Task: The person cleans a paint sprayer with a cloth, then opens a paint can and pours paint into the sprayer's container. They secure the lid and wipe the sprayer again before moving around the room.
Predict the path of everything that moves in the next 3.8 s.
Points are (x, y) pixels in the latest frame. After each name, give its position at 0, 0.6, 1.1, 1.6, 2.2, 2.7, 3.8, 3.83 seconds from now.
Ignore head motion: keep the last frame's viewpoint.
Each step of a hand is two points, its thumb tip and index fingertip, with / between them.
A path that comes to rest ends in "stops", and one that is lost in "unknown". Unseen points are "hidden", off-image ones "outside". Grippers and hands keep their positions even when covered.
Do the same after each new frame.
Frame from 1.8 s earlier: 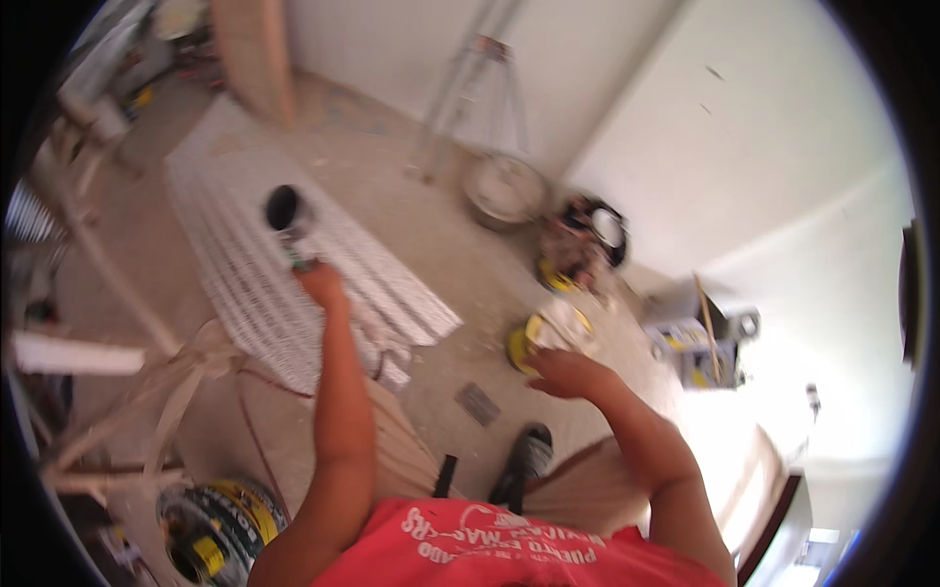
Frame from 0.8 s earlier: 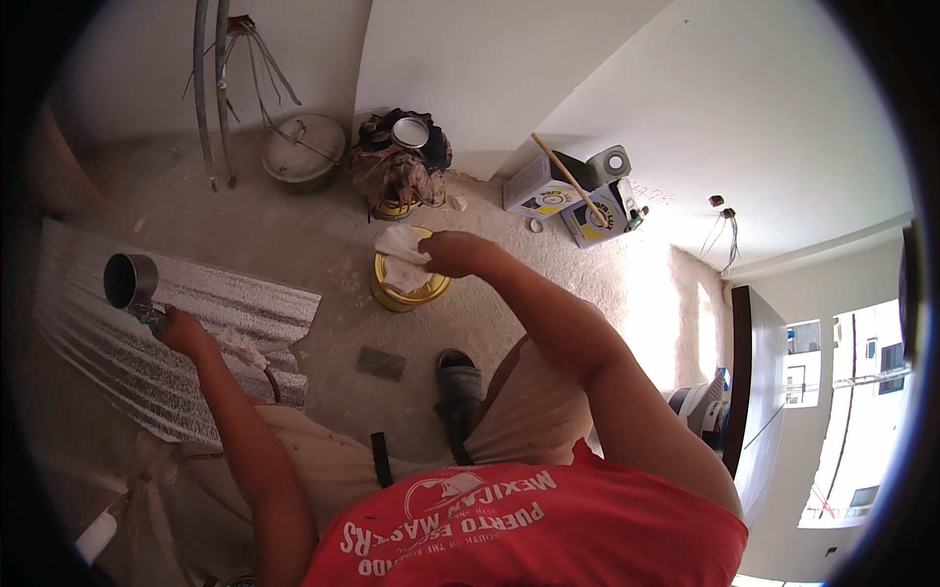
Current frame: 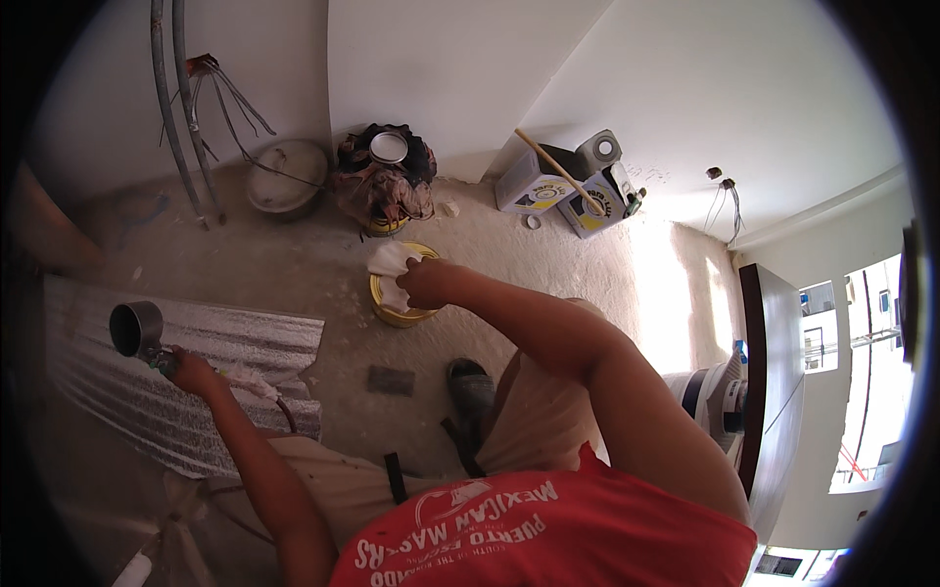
metal paint spray gun with cup: (147, 342) (168, 321) (200, 297) (230, 271) (235, 274) (248, 276) (253, 327) (269, 317)
white sock-like cloth: (389, 261) (397, 261) (397, 261) (388, 260) (384, 204) (360, 215) (383, 192) (414, 191)
small round sprayer cup lid: (388, 147) (387, 143) (399, 297) (394, 310) stops
left hand: (176, 345)/(171, 353) (192, 334)/(189, 337) (218, 316)/(213, 318) (244, 297)/(236, 295) (249, 301)/(235, 295) (256, 303)/(239, 293) (265, 351)/(244, 347) (269, 353)/(248, 348)
right hand: (413, 302)/(405, 284) (382, 159)/(400, 128) (416, 307)/(385, 276) (424, 302)/(401, 267) (431, 203)/(419, 203) (398, 181)/(380, 184) (423, 162)/(419, 156) (430, 161)/(424, 153)

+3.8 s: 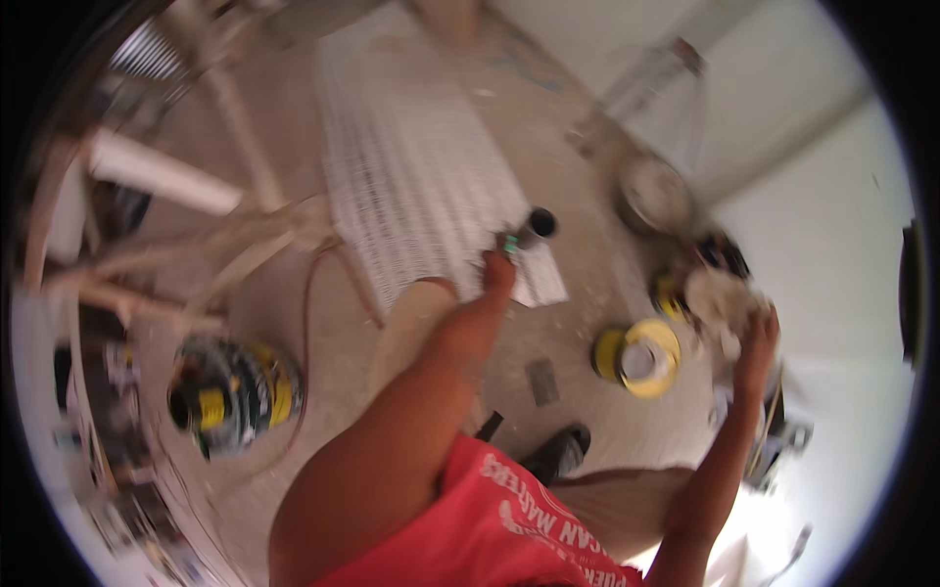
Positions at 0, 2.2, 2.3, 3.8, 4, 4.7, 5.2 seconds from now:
white sock-like cloth: (721, 304) (616, 286) (618, 286) (592, 261) (590, 260) (613, 302) (627, 319)
small round sprayer cup lid: (637, 361) (637, 361) (637, 361) (637, 361) (634, 341) (664, 320) (656, 326)
left hand: (496, 254)/(487, 232) (599, 300)/(598, 284) (599, 298)/(599, 282) (578, 256)/(583, 241) (579, 254)/(582, 239) (597, 298)/(610, 286) (604, 325)/(622, 303)
right hand: (752, 302)/(748, 291) (632, 298)/(645, 285) (629, 299)/(642, 283) (665, 327)/(674, 311) (609, 362)/(622, 319) (643, 329)/(664, 305) (637, 339)/(658, 308)

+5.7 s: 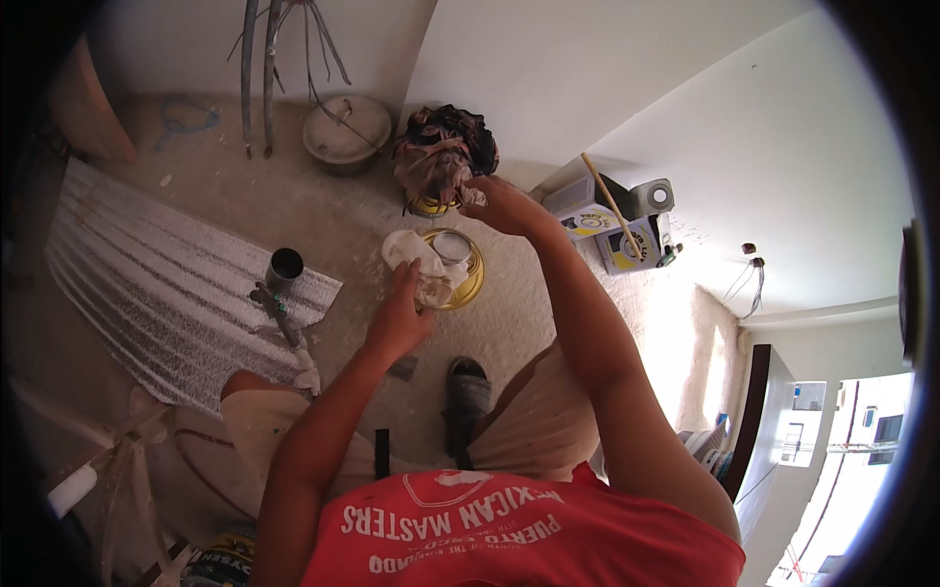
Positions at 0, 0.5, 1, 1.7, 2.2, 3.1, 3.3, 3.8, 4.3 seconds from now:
white sock-like cloth: (416, 263) (419, 279) (477, 282) (477, 282) (477, 282) (477, 282) (477, 282) hidden hidden
small round sprayer cup lid: (452, 247) (452, 247) (452, 247) (452, 247) (452, 247) (455, 243) (381, 209) (451, 261) (459, 276)
bundle of brown and black rags: (444, 151) (440, 152) (455, 144) (583, 102) (577, 218) (651, 238) (585, 225) (449, 270) (455, 262)
yellow paint can with cut-open top: (427, 204) (427, 204) (427, 204) (427, 204) (427, 204) (427, 204) (427, 204) (427, 204) (446, 167)
left hand: (427, 312)/(416, 261) (416, 307)/(409, 274) (432, 320)/(435, 291) (275, 275)/(256, 262) (306, 290)/(292, 268) (460, 250)/(436, 221) (398, 211)/(369, 203) (460, 279)/(442, 234) (443, 252)/(423, 224)
right hand: (465, 210)/(470, 183) (449, 176)/(453, 138) (495, 122)/(497, 113) (665, 86)/(665, 76) (681, 189)/(686, 179) (737, 234)/(745, 227) (641, 224)/(648, 205) (487, 259)/(478, 249) (448, 185)/(445, 157)

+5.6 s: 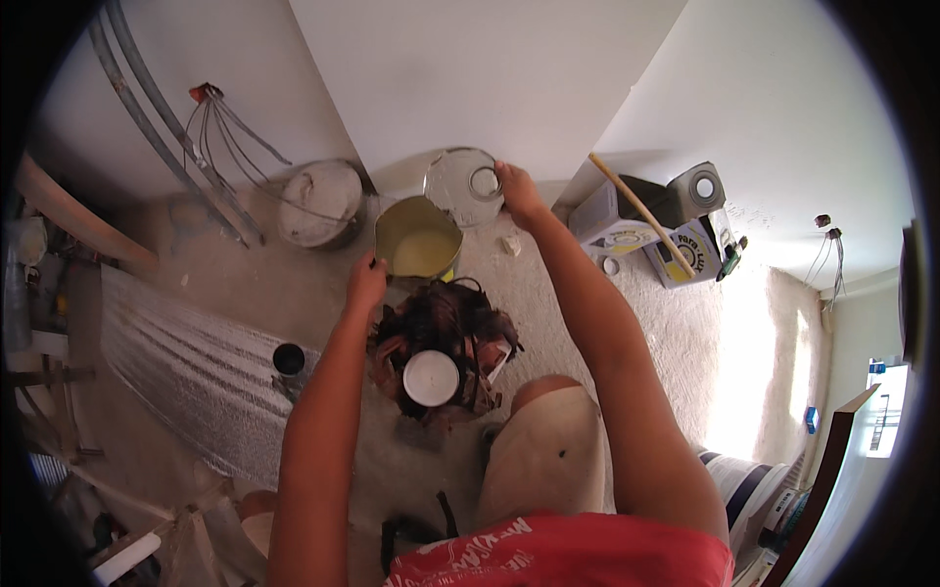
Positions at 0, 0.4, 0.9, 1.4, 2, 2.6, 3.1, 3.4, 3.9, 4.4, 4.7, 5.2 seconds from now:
metal paint spray gun with cup: (289, 373) (289, 373) (297, 370) (285, 383) (216, 499) hidden hidden hidden hidden hidden hidden hidden
yellow paint can with cut-open top: (419, 242) (416, 243) (419, 240) (407, 216) (181, 73) hidden hidden hidden hidden hidden hidden hidden
left hand: (380, 261)/(377, 248) (298, 353)/(277, 343) (315, 397)/(287, 397) (297, 409)/(277, 399) (194, 543)/(169, 497) unknown
right hand: (494, 160)/(480, 174) (503, 177)/(490, 184) (451, 233)/(454, 248) (448, 209)/(449, 231) (369, 2)/(387, 74) unknown

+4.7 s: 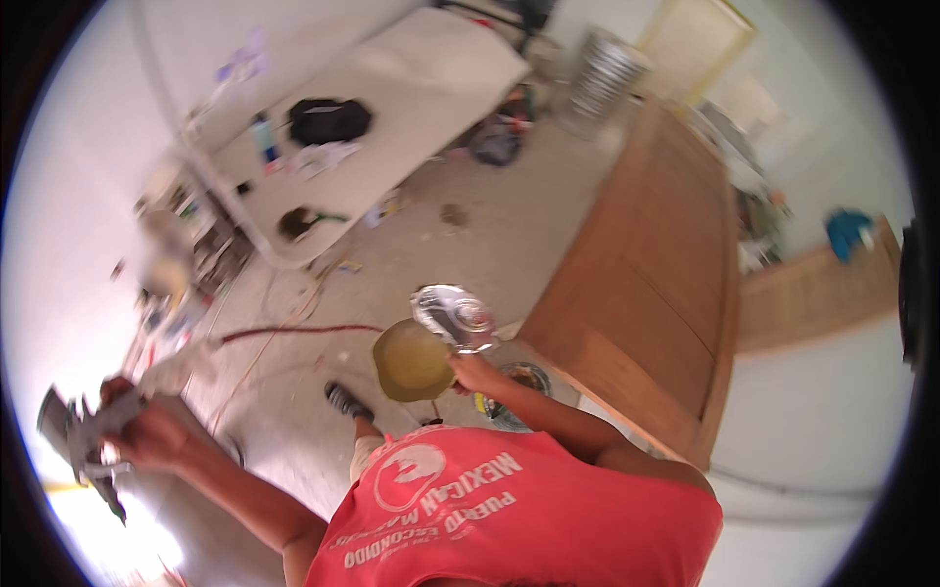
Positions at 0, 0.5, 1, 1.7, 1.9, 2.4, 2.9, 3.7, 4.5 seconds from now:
metal paint spray gun with cup: (82, 434) (121, 259) (141, 277) (178, 286) (131, 290) (173, 286) (207, 267) (209, 261) (205, 257)
yellow paint can with cut-open top: (414, 360) (408, 295) (372, 233) (270, 178) (253, 201) (224, 194) (193, 173) (172, 176) (165, 163)
left hand: (105, 439)/(96, 397) (128, 283)/(137, 273) (149, 307)/(160, 299) (185, 314)/(199, 306) (142, 317)/(155, 308) (176, 317)/(195, 310) (204, 303)/(226, 298) (205, 298)/(229, 292) (201, 296)/(225, 291)
right hand: (447, 355)/(448, 362) (437, 297)/(431, 318) (400, 214)/(408, 224) (299, 165)/(303, 170) (277, 178)/(283, 183) (244, 157)/(255, 164) (214, 134)/(223, 134) (190, 137)/(197, 129) (188, 128)/(185, 109)

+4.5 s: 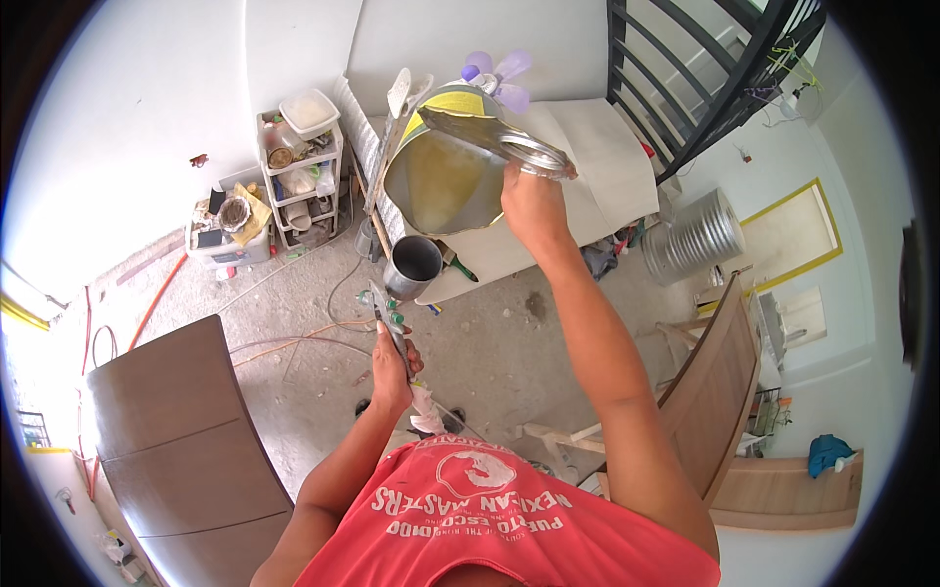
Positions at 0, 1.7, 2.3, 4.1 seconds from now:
metal paint spray gun with cup: (402, 283) hidden (433, 283) hidden
yellow paint can with cut-open top: (446, 164) (495, 157) (507, 161) (513, 157)
right hand: (512, 164)/(516, 135) (558, 164)/(564, 134) (572, 168)/(577, 141) (582, 166)/(585, 142)

